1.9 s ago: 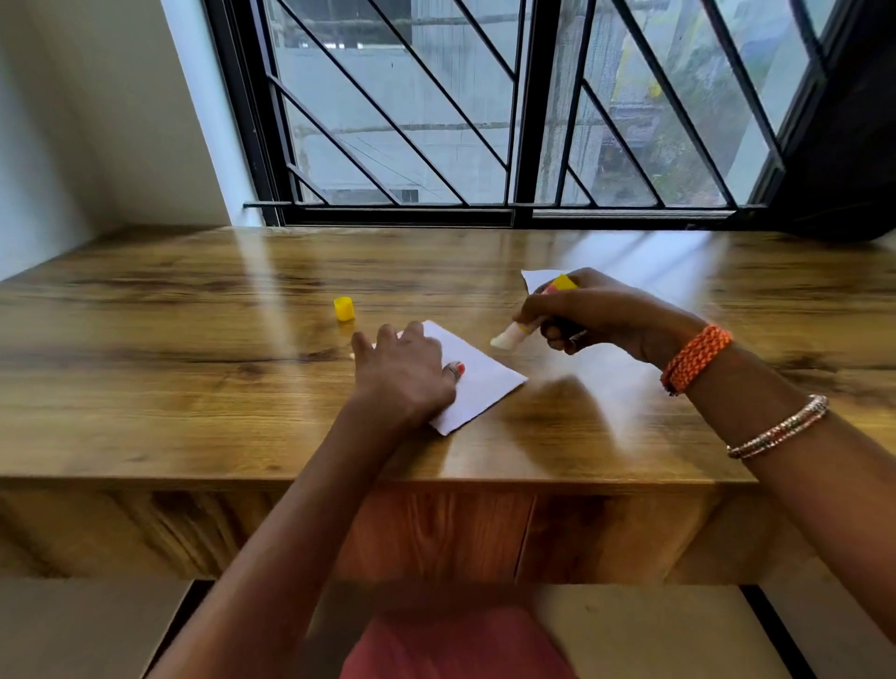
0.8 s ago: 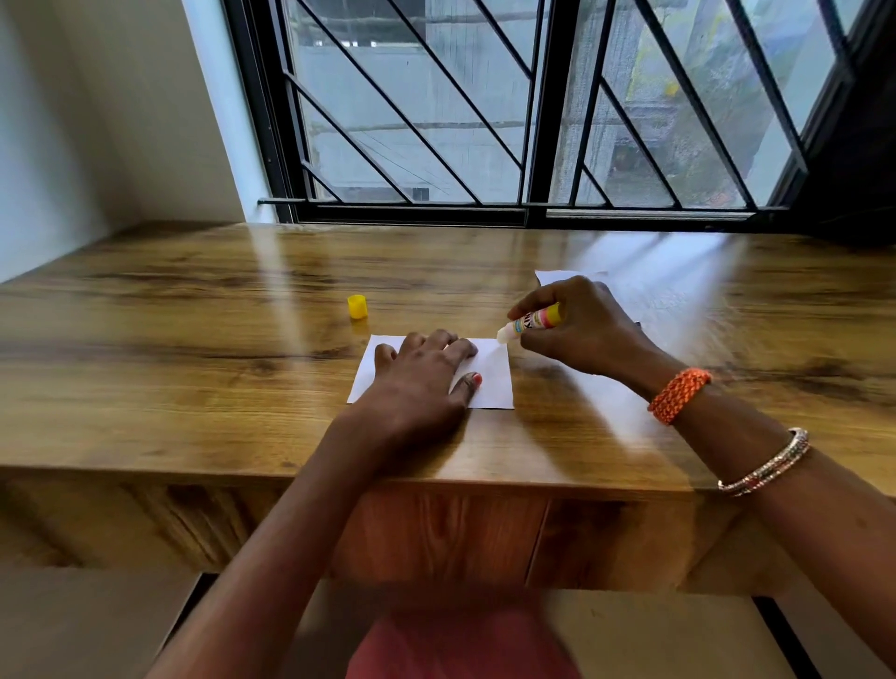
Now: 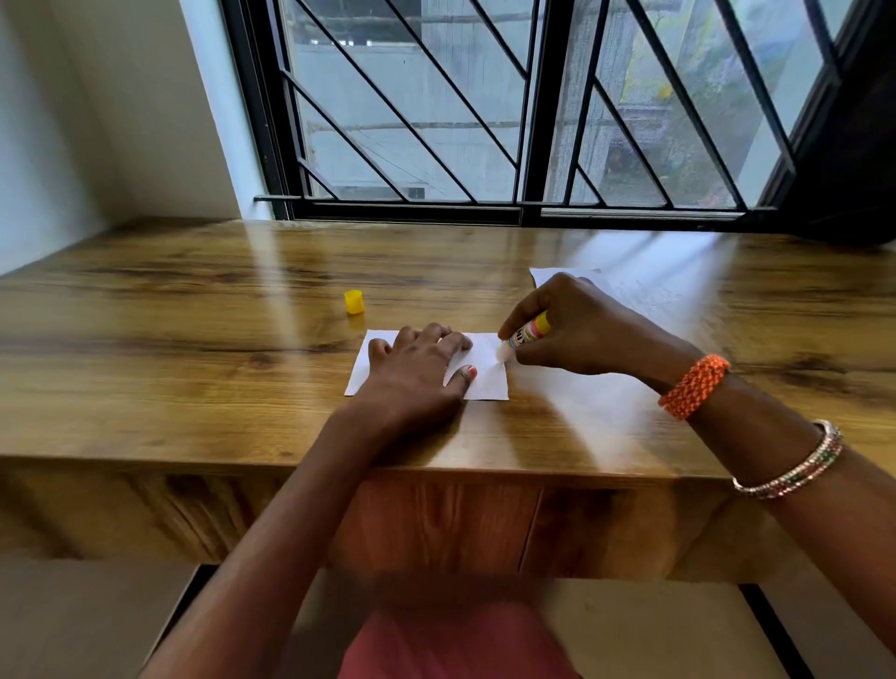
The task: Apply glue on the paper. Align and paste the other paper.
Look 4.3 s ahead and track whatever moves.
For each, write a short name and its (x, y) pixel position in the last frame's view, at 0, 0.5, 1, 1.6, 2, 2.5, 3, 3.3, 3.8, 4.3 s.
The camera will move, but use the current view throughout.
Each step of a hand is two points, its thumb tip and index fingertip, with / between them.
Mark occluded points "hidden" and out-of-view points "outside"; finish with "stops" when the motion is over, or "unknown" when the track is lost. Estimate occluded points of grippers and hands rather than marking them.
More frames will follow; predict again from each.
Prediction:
glue stick with yellow base: (526, 335) (529, 351) (534, 301) (533, 338) (537, 376) (525, 284) (445, 236) (389, 241) (375, 255) (388, 243)
left hand: (473, 362)/(472, 332) (470, 359)/(472, 331) (457, 357)/(474, 334) (459, 357)/(474, 332) (459, 355)/(475, 329) (444, 340)/(445, 330) (307, 272)/(317, 261) (315, 281)/(335, 278) (329, 284)/(345, 284) (373, 223)/(387, 204)
right hand: (512, 350)/(499, 338) (512, 364)/(500, 358) (540, 308)/(525, 297) (521, 344)/(514, 334) (528, 380)/(520, 375) (536, 272)/(514, 294) (448, 228)/(428, 255) (395, 269)/(387, 261) (374, 279)/(383, 272) (493, 232)/(491, 222)

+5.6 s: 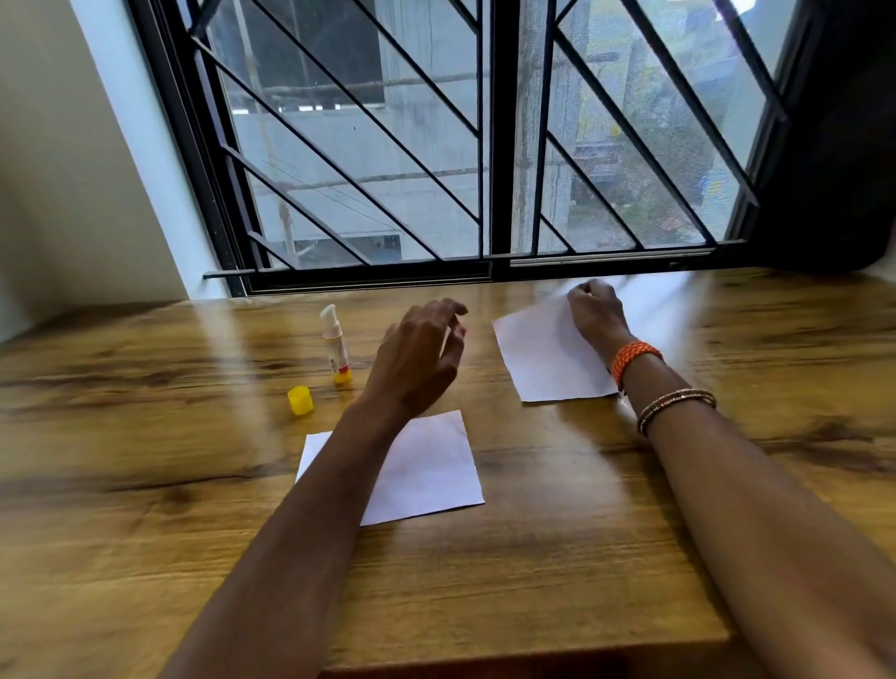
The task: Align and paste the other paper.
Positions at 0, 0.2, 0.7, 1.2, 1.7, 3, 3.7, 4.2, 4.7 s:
white paper sheet: (556, 350) (530, 344) (432, 353) (380, 455) (377, 442) (367, 475) (364, 483) (363, 466) (359, 457)
left hand: (460, 330)/(465, 310) (474, 298)/(456, 261) (365, 297)/(374, 302) (325, 381)/(333, 388) (239, 411)/(257, 414) (252, 407)/(250, 428) (254, 403)/(272, 429) (254, 403)/(265, 418) (255, 403)/(256, 412)
right hand: (578, 294)/(569, 297) (514, 268)/(508, 272) (465, 255)/(495, 264) (460, 400)/(469, 404) (465, 402)/(475, 401) (442, 419)/(464, 405) (440, 406)/(449, 399) (433, 372)/(437, 369) (425, 366)/(427, 359)

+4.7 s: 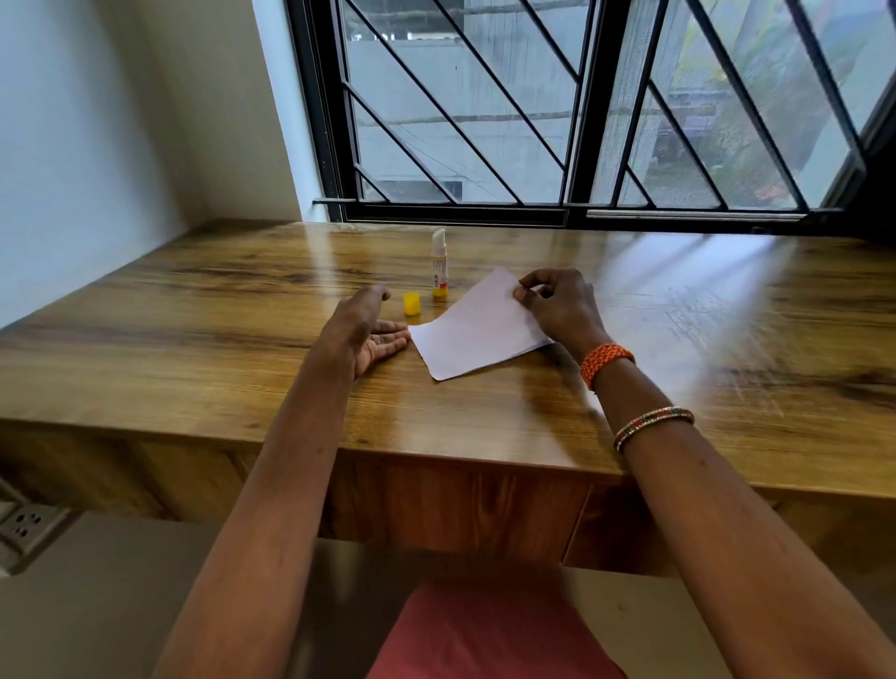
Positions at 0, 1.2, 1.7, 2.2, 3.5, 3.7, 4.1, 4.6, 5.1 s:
white paper sheet: (482, 330) (478, 329) (482, 334) (483, 337) (504, 355) (501, 368) (509, 367) (492, 365) (499, 368)
left hand: (390, 296)/(382, 307) (413, 319)/(393, 301) (421, 314)/(422, 304) (419, 327)/(426, 313) (475, 368)/(469, 324) (480, 382)/(475, 328) (442, 362)/(452, 329) (438, 355)/(446, 324) (451, 357)/(443, 326)
right hand: (518, 285)/(519, 281) (510, 292)/(509, 289) (517, 293)/(517, 290) (514, 298)/(514, 295) (557, 325)/(555, 328) (500, 310)/(493, 310) (436, 355)/(452, 321) (517, 360)/(532, 329) (530, 380)/(559, 343)

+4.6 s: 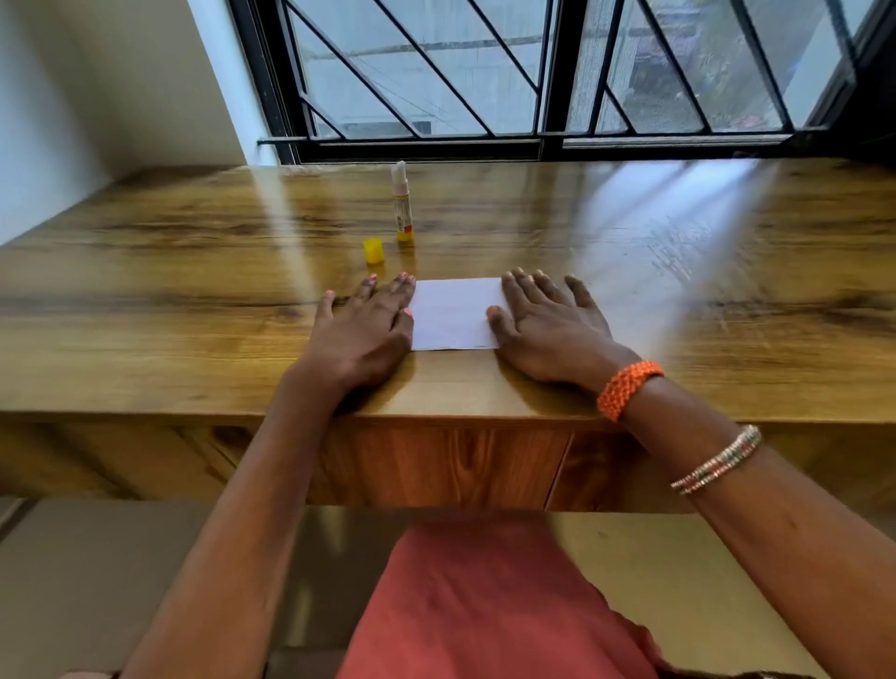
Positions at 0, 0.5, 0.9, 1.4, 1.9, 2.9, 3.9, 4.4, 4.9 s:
white paper sheet: (465, 314) (472, 316) (467, 315) (469, 315) (466, 314) (485, 300) (485, 288) (461, 300) (475, 297)
left hand: (405, 306)/(412, 272) (419, 308)/(409, 274) (432, 311)/(408, 274) (428, 320)/(403, 275) (398, 315)/(362, 269) (398, 321)/(359, 260) (418, 308)/(391, 235) (417, 310)/(411, 274) (408, 248)/(399, 252)
right hand: (492, 306)/(507, 271) (506, 326)/(536, 285) (473, 359)/(520, 306) (527, 345)/(530, 309) (514, 320)/(514, 287) (433, 310)/(417, 284) (414, 294)/(400, 264) (479, 279)/(476, 252) (505, 259)/(508, 257)

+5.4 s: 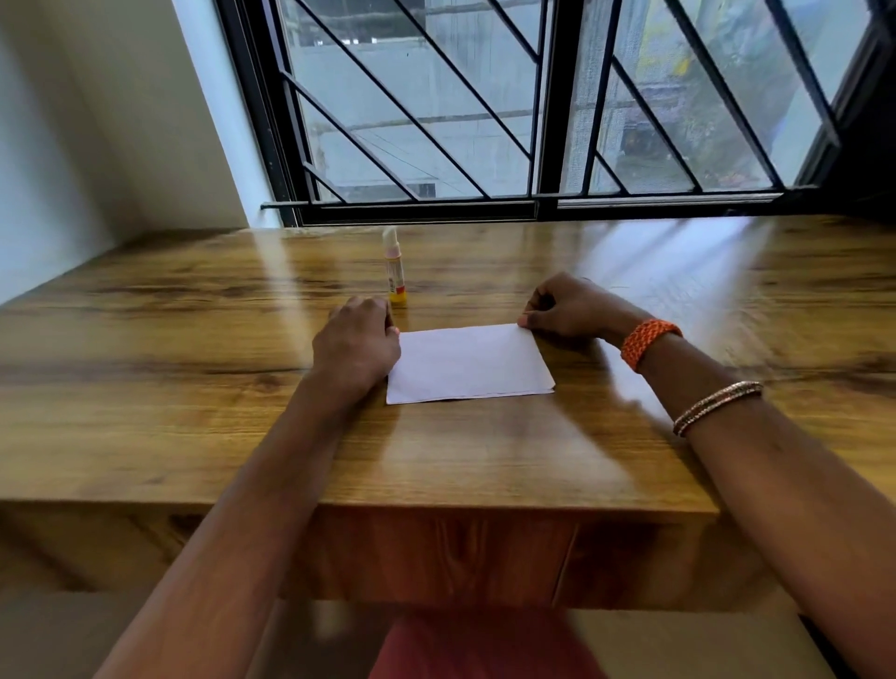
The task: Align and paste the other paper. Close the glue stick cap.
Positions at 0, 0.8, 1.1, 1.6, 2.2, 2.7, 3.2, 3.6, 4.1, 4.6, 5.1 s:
glue stick with yellow base: (393, 265) (393, 265) (393, 265) (393, 265) (393, 265) (410, 235) (406, 200) (407, 205) (399, 199) (405, 203) (401, 206)
white paper sheet: (466, 363) (467, 349) (505, 329) (570, 389) (527, 394) stops
left hand: (395, 322)/(388, 322) (396, 291)/(403, 290) (424, 288)/(435, 289) (490, 333)/(489, 336) (402, 268)/(395, 269) (431, 237)/(420, 239) (419, 200)/(433, 201) (417, 197)/(434, 222) (407, 204)/(430, 197) (418, 205)/(436, 206) (400, 193)/(425, 224)
right hand: (515, 317)/(528, 322) (518, 288)/(521, 285) (532, 285)/(524, 274) (584, 341)/(576, 343) (462, 289)/(463, 293) (452, 263)/(450, 272) (433, 209)/(451, 204) (416, 232)/(425, 214) (423, 207)/(434, 214) (430, 203)/(438, 213) (413, 226)/(420, 202)

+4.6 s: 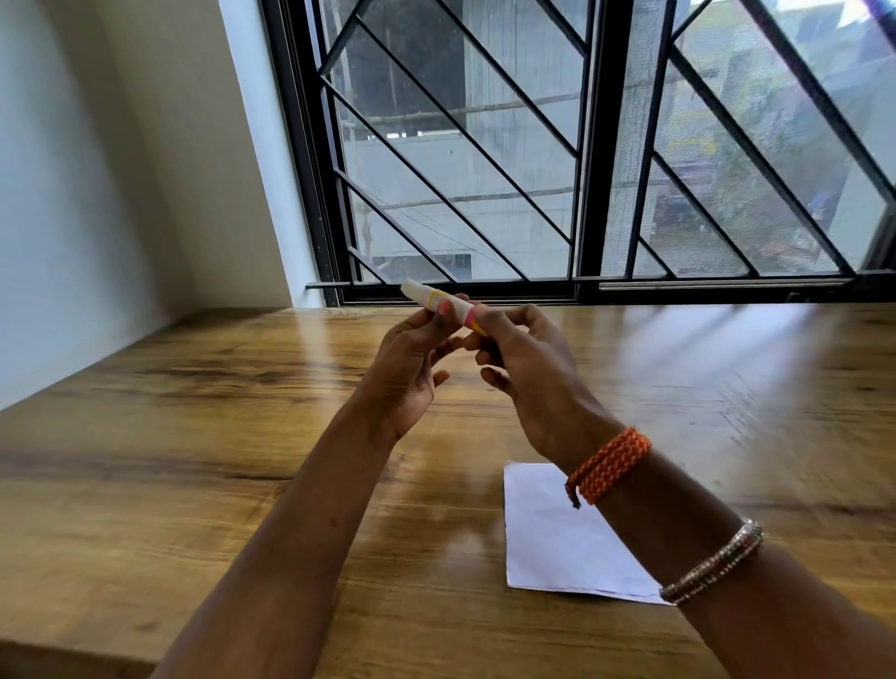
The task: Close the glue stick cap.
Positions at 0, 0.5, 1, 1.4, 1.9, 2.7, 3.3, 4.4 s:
left hand: (459, 306)/(478, 307) (441, 295)/(467, 328) (454, 305)/(476, 320) (441, 298)/(461, 296) (450, 288)/(462, 315) (444, 285)/(467, 310) (446, 283)/(461, 311) (444, 291)/(469, 287)
right hand: (473, 306)/(481, 316) (455, 330)/(462, 308) (456, 333)/(459, 312) (457, 314)/(480, 303) (463, 327)/(459, 302) (460, 325)/(457, 303) (457, 333)/(459, 313) (461, 301)/(481, 310)

